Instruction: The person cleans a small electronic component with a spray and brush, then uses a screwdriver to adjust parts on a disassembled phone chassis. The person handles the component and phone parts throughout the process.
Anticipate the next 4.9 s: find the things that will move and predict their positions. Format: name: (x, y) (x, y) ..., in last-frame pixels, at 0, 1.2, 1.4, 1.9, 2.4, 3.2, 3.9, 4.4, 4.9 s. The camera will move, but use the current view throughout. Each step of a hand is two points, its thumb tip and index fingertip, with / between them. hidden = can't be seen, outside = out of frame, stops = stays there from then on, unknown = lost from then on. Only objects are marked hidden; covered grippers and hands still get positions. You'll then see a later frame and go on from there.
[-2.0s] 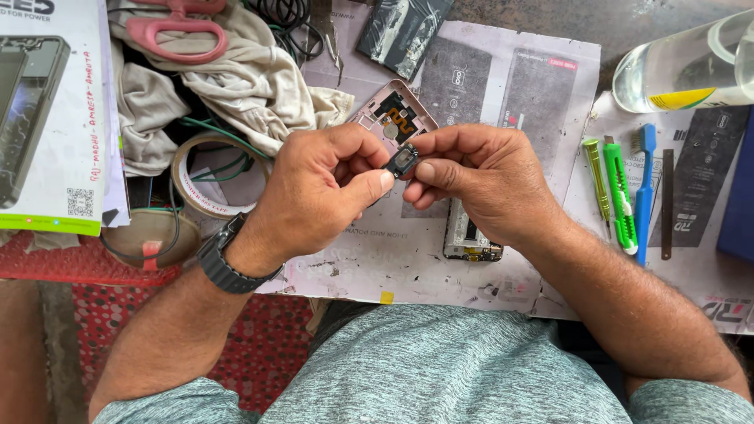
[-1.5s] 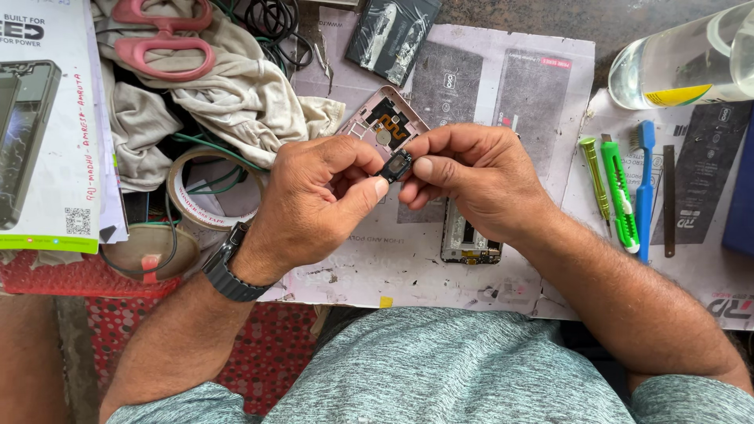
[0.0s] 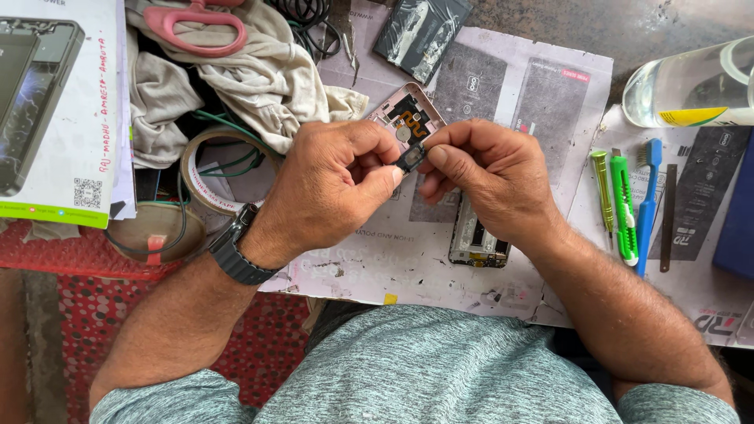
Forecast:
small black circuit board: (409, 159) (398, 157) (398, 158) (380, 140) (377, 142) (392, 153) (384, 140) (411, 160) (411, 154)
left hand: (394, 172)/(392, 170) (386, 172)/(380, 164) (387, 173)/(379, 167) (369, 155)/(362, 150) (366, 156)/(359, 152) (380, 172)/(372, 162) (372, 152)/(370, 146) (390, 168)/(397, 153) (388, 180)/(396, 146)
right hand: (441, 152)/(427, 147) (429, 147)/(410, 138) (422, 149)/(415, 148) (411, 155)/(419, 148) (410, 157)/(418, 157) (405, 173)/(417, 143) (407, 169)/(412, 162) (412, 175)/(414, 146) (431, 167)/(439, 130)

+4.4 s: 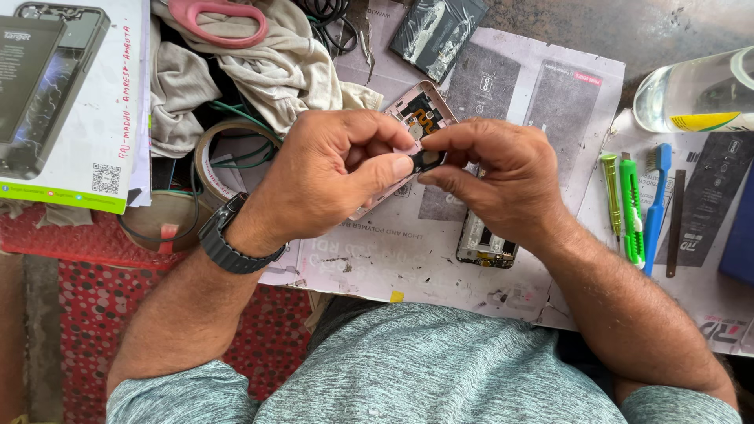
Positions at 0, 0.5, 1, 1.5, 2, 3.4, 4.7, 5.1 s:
small black circuit board: (423, 160) (423, 154) (430, 165) (534, 195) (580, 189) (544, 168) (550, 201) (544, 187)
blue toothbrush: (655, 210) (655, 210) (655, 210) (655, 210) (655, 210) (581, 190) (551, 207) (548, 209)
left hand: (402, 167)/(409, 153) (400, 179)/(409, 145) (405, 189)/(416, 153) (526, 191)/(529, 190) (562, 200)/(588, 165) (513, 131)/(575, 142) (519, 176)/(588, 163) (510, 161)/(583, 141)
right hand: (423, 176)/(426, 147) (442, 169)/(451, 132) (442, 187)/(459, 157) (528, 210)/(567, 182) (665, 220)/(694, 212) (601, 190)/(619, 145) (560, 213)/(584, 187) (555, 214)/(575, 189)

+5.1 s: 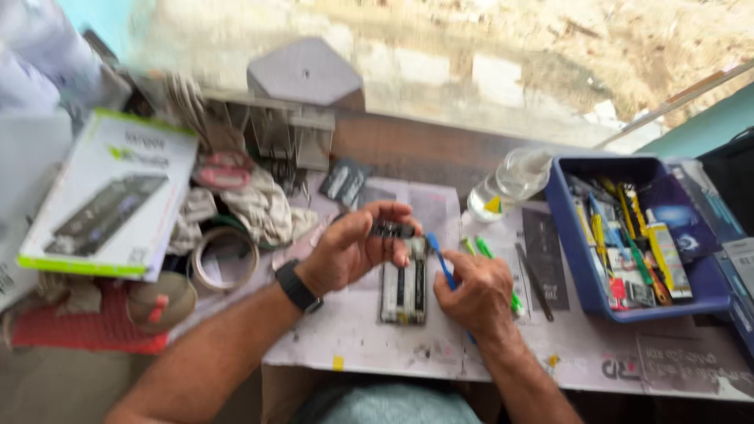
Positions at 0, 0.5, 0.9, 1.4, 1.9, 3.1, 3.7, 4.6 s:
small black circuit board: (392, 230) (393, 226) (387, 224) (389, 224) (403, 224) (399, 228) (399, 201) (403, 204)
blue toothbrush: (451, 283) (448, 269) (436, 268) (448, 281) stops
clear spray bottle: (509, 184) (509, 184) (509, 184) (509, 184) (509, 184) (509, 184) (493, 177) (494, 172)
left hand: (363, 213)/(408, 208) (367, 210)/(407, 208) (364, 205)/(403, 206) (362, 210)/(404, 203) (379, 212)/(412, 210) (375, 215)/(410, 214) (372, 186)/(410, 184) (378, 189)/(415, 192)
right hand: (440, 272)/(443, 252) (442, 254)/(445, 254) (440, 270)/(445, 272) (473, 237)/(488, 234) (523, 246)/(532, 252) (527, 407)/(527, 397) (478, 184)/(521, 149) (473, 195)/(540, 154)

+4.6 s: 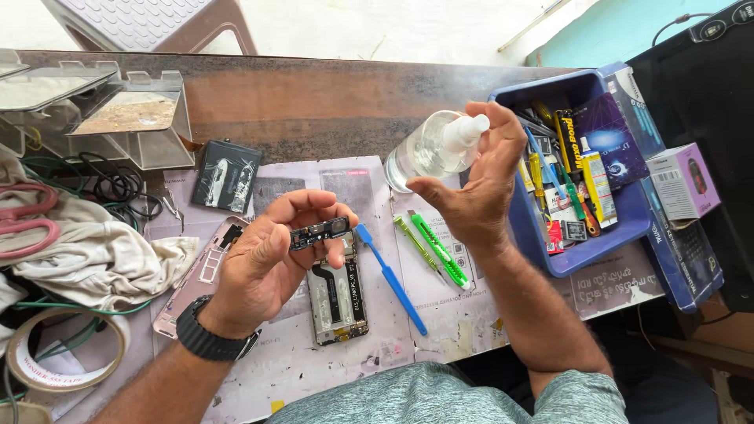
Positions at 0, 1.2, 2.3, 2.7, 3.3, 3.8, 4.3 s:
small black circuit board: (319, 232) (296, 220) (316, 223) (319, 224) (303, 218) (310, 217) (316, 215)
clear spray bottle: (434, 150) (423, 283) (368, 257) (369, 253) (383, 237) (434, 144) (416, 138)
left hand: (275, 230)/(333, 200) (238, 218)/(309, 189) (275, 222)/(328, 211) (279, 223)/(330, 212) (259, 220)/(318, 207) (270, 216)/(318, 204) (277, 217)/(321, 203)
right hand: (411, 188)/(489, 117) (465, 288)/(415, 142) (360, 280)/(359, 211) (358, 272)/(365, 204) (371, 256)/(379, 187) (411, 152)/(504, 101) (387, 301)/(403, 286)

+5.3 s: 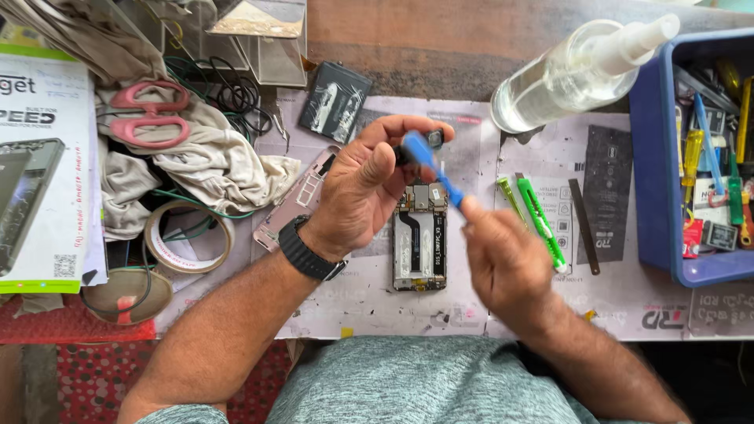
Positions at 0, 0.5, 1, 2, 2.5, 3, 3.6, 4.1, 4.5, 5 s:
blue toothbrush: (454, 194) (450, 192) (466, 188) (480, 193) (470, 189) (485, 184) (468, 190) (435, 223) (446, 214) (453, 212)
left hand: (380, 147)/(428, 130) (388, 153)/(431, 129) (376, 146)/(424, 126) (384, 150)/(429, 123) (387, 154)/(428, 129) (373, 149)/(417, 120) (372, 143)/(422, 126) (375, 159)/(422, 119) (374, 163)/(420, 119) (378, 172)/(421, 123)
right hand: (470, 224)/(477, 193) (457, 224)/(465, 192) (474, 214)/(484, 186) (474, 222)/(483, 196) (470, 225)/(478, 199) (478, 216)/(488, 187) (473, 219)/(478, 195) (450, 234)/(457, 207) (455, 234)/(464, 208) (464, 230)/(471, 202)

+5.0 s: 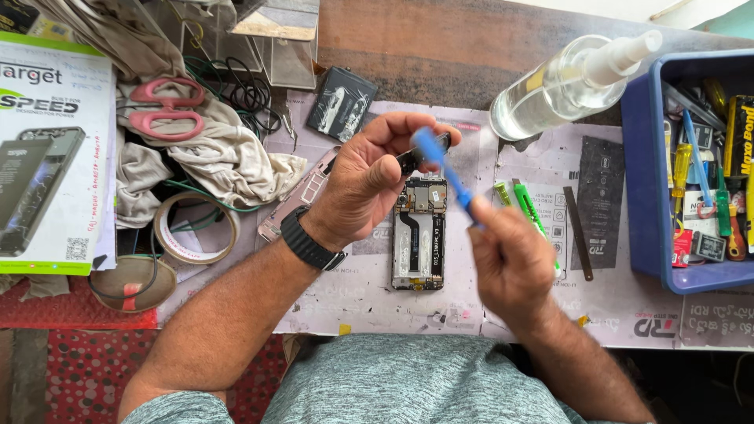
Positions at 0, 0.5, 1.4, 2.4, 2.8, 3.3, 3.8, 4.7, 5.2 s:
small black circuit board: (421, 152) (418, 149) (416, 151) (418, 147) (423, 148) (434, 151) (442, 155) (468, 201) (462, 185)
blue toothbrush: (464, 197) (488, 196) (474, 198) (480, 197) (472, 195) (461, 207) (521, 184) (488, 166) (529, 238)
left hand: (390, 166)/(430, 124) (380, 153)/(428, 119) (378, 160)/(429, 126) (381, 153)/(428, 116) (388, 158)/(430, 121) (395, 167)/(433, 120) (445, 206)/(436, 119) (464, 234)/(473, 163) (463, 227)/(455, 145)
right hand: (468, 229)/(475, 202) (487, 226)/(500, 200) (488, 218)/(495, 195) (481, 229)/(489, 206) (481, 225)/(491, 202) (466, 238)/(475, 213) (526, 222)/(539, 179) (486, 205)/(493, 161) (539, 254)/(546, 237)

